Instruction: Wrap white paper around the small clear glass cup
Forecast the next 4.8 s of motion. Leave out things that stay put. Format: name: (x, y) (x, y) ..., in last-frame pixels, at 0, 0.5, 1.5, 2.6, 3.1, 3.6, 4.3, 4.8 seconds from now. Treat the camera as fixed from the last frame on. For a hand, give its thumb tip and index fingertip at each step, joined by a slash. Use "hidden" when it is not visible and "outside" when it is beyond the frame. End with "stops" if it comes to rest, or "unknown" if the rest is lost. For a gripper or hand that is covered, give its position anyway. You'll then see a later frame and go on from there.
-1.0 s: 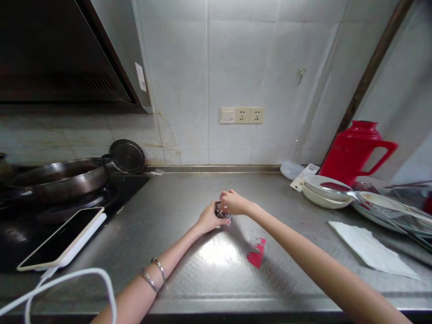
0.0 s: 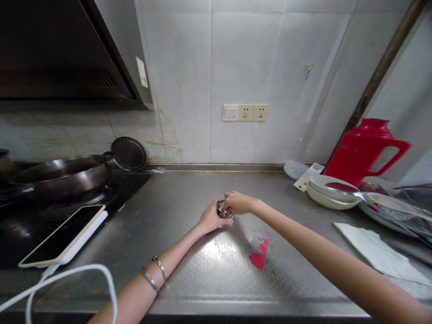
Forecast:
right hand: (228, 210)/(227, 215) (227, 209)/(229, 212) (234, 220)/(229, 216) stops

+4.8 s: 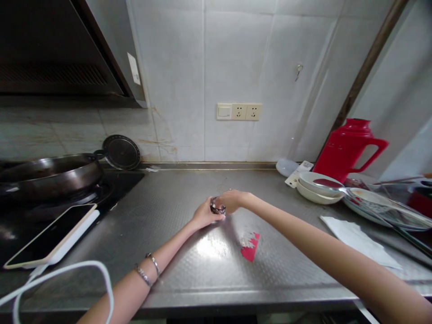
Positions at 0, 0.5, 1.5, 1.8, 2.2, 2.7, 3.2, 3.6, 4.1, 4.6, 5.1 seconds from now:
small clear glass cup: (217, 206) (216, 205) (216, 205) (216, 206) (217, 206) (217, 202) (217, 204) (217, 203) (216, 198) (219, 197) (213, 207)
left hand: (223, 218)/(218, 202) (223, 218)/(218, 202) (223, 218)/(217, 202) (223, 218)/(218, 201) (224, 218)/(217, 200) (222, 217)/(217, 191) (221, 218)/(217, 193) (220, 217)/(216, 192) (220, 210)/(212, 188) (217, 200)/(214, 188) (210, 193)/(220, 207)
right hand: (226, 213)/(223, 214) (225, 215)/(221, 209) (223, 212)/(221, 209) (223, 210)/(220, 210) (227, 215)/(221, 214) (232, 208)/(223, 205) (227, 209)/(218, 211) (233, 210)/(220, 207) (227, 219)/(214, 210) (228, 208)/(223, 207) (223, 214)/(222, 214)

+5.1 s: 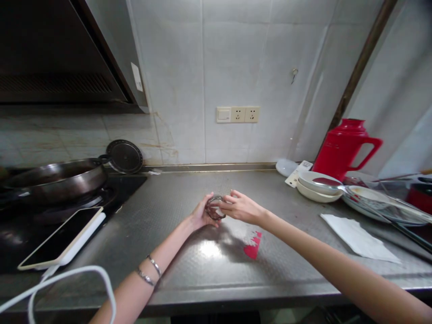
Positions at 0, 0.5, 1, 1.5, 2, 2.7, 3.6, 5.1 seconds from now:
small clear glass cup: (216, 207) (217, 203) (215, 198) (215, 201) (217, 207) (215, 199) stops
left hand: (212, 193)/(222, 207) (211, 192)/(222, 198) (206, 190)/(217, 194) (209, 186)/(220, 194) (221, 193)/(222, 199) (211, 189)/(218, 190) (209, 186)/(218, 190) (210, 189)/(218, 194)
right hand: (225, 213)/(225, 213) (229, 213)/(218, 208) (216, 213)/(214, 208) (222, 211)/(220, 211) (224, 212)/(224, 214) (213, 210)/(212, 210) (221, 208)/(218, 209) (215, 212)/(212, 210)

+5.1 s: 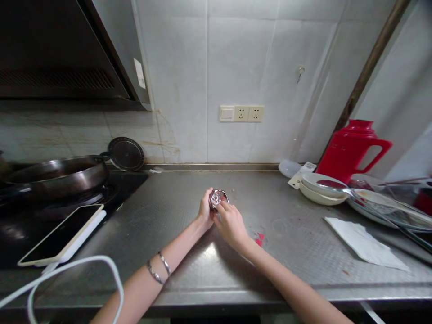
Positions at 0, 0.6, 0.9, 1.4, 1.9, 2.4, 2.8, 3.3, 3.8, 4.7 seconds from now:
small piece of white paper: (216, 201) (218, 210) (217, 202) (218, 206) (219, 206) (218, 204) (220, 207) (219, 206) (218, 211) (221, 204)
right hand: (217, 213)/(214, 211) (225, 213)/(225, 216) (224, 214)/(218, 212) (225, 214)/(222, 214) (226, 213)/(225, 215) (223, 213)/(220, 213) (227, 212)/(228, 215) (219, 213)/(217, 211) (226, 218)/(226, 221) (226, 214)/(221, 214)

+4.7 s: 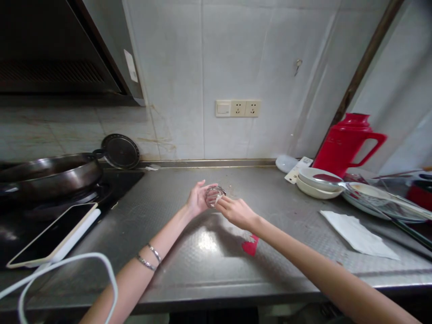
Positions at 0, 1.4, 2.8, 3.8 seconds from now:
right hand: (221, 209)/(217, 210) (224, 209)/(224, 211) (225, 206)/(223, 209) (218, 192)/(215, 193)

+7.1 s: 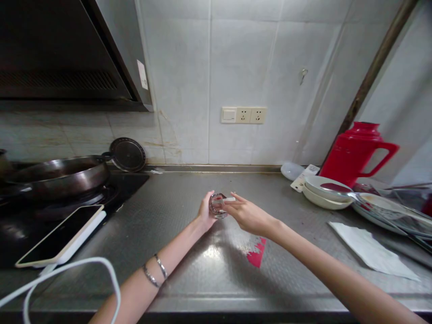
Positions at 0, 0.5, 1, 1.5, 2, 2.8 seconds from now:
right hand: (236, 213)/(220, 213) (219, 214)/(212, 209) (226, 215)/(218, 215) (227, 221)/(217, 218) (215, 217)/(207, 209) (225, 218)/(219, 219)

